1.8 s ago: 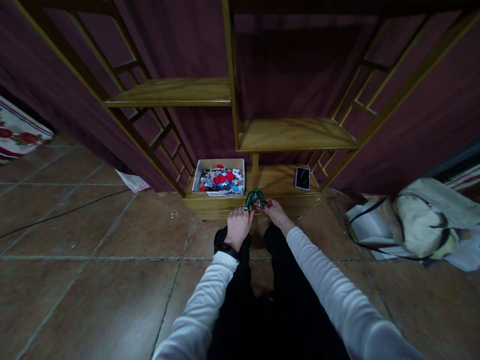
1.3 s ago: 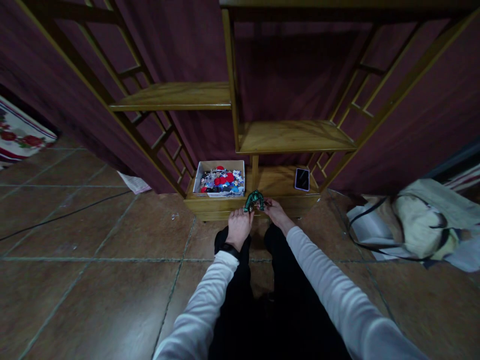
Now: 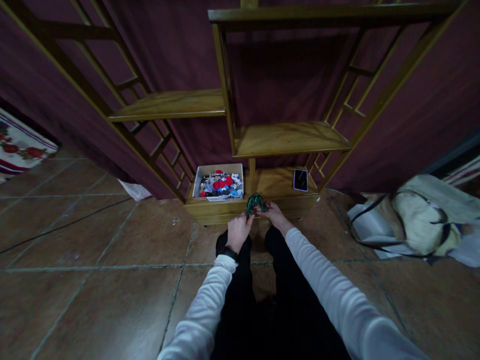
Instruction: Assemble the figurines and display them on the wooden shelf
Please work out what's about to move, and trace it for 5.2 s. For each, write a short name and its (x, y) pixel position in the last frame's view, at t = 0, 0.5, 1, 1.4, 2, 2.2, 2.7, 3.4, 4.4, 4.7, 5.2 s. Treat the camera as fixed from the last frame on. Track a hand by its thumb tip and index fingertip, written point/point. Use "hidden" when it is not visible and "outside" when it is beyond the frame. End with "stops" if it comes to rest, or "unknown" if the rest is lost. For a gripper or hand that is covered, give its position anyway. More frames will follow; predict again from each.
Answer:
green-caped figurine: (255, 203) (251, 203) (253, 201) (257, 201) (266, 201) (265, 200) (272, 206) (270, 206) (262, 196) (263, 199) (267, 202)
left hand: (253, 218)/(246, 219) (249, 215)/(244, 217) (250, 214)/(246, 214) (253, 214)/(248, 214) (260, 214)/(256, 214) (260, 214)/(255, 215) (263, 218)/(259, 217) (259, 218)/(256, 219) (256, 211)/(254, 212) (258, 212)/(255, 212) (261, 216)/(257, 213)
right hand: (259, 211)/(261, 205) (258, 210)/(261, 206) (260, 210)/(263, 205) (263, 210)/(266, 207) (269, 209)/(272, 206) stops

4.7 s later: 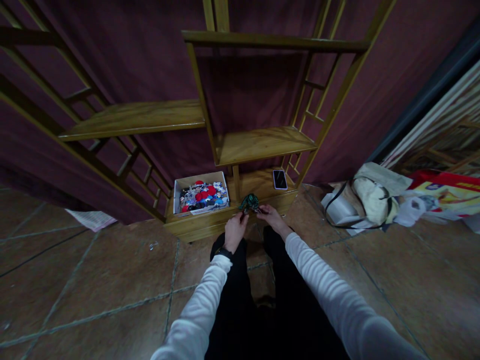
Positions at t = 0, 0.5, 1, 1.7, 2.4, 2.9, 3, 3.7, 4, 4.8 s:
green-caped figurine: (251, 203) (255, 205) (259, 208) (257, 207) (255, 206) (251, 202) (249, 202) (254, 204) (256, 204) (257, 209)
left hand: (248, 217)/(245, 218) (252, 220)/(247, 218) (255, 223)/(250, 223) (249, 220)/(246, 221) (248, 219)/(245, 220) (247, 216)/(243, 219) (247, 215)/(242, 217) (250, 218)/(247, 215) (252, 220)/(248, 219) (248, 224)/(246, 220)

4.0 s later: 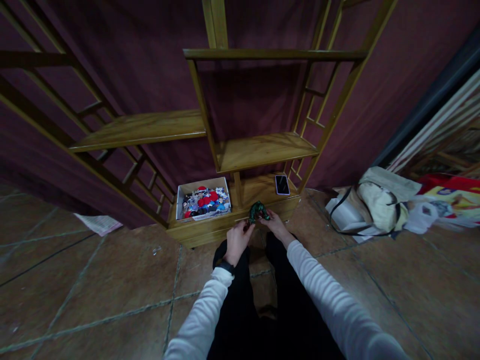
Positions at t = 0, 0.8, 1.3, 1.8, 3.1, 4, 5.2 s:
green-caped figurine: (258, 211) (259, 216) (260, 216) (260, 216) (249, 210) (254, 211) outside
left hand: (253, 227)/(249, 226) (250, 231)/(248, 227) (251, 231)/(248, 228) (251, 230)/(248, 228) (246, 223)/(245, 225) (248, 226)/(245, 228) (325, 24)/(306, 29)
right hand: (259, 220)/(262, 214) (260, 221)/(262, 215) (260, 221)/(263, 215) (262, 221)/(263, 215) (257, 222)/(260, 217) (258, 222)/(261, 217) (334, 28)/(336, 28)

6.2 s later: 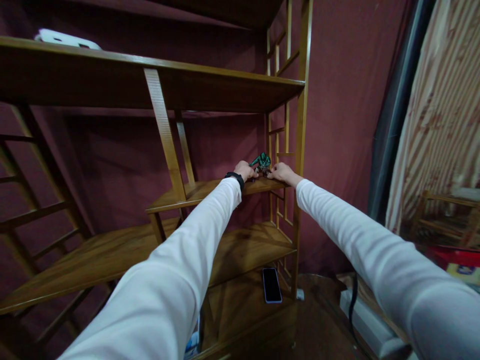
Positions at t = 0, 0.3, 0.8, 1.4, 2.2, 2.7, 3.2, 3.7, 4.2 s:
silver-white figurine: hidden hidden hidden hidden (140, 348) (144, 345) (147, 327) outside outside
left hand: (258, 177)/(251, 172) (257, 178)/(251, 171) (253, 171)/(248, 168) outside (127, 352)/(128, 352) outside (141, 352)/(141, 355) outside outside
right hand: (268, 179)/(272, 175) (268, 178)/(272, 176) (271, 174)/(275, 165) (264, 326)/(263, 316) (180, 350)/(179, 351) (149, 359)/outside (158, 340)/(156, 351) outside outside

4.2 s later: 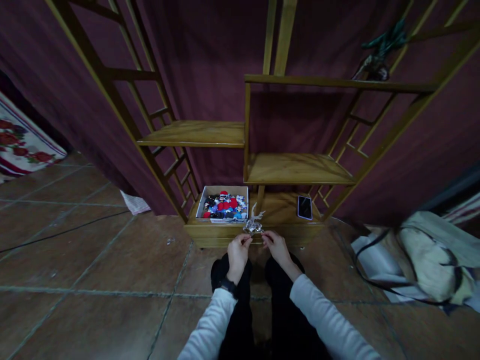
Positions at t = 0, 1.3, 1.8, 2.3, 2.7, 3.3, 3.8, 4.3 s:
silver-white figurine: (253, 223) (256, 233) (255, 235) (252, 229) (254, 227) (257, 229) stops

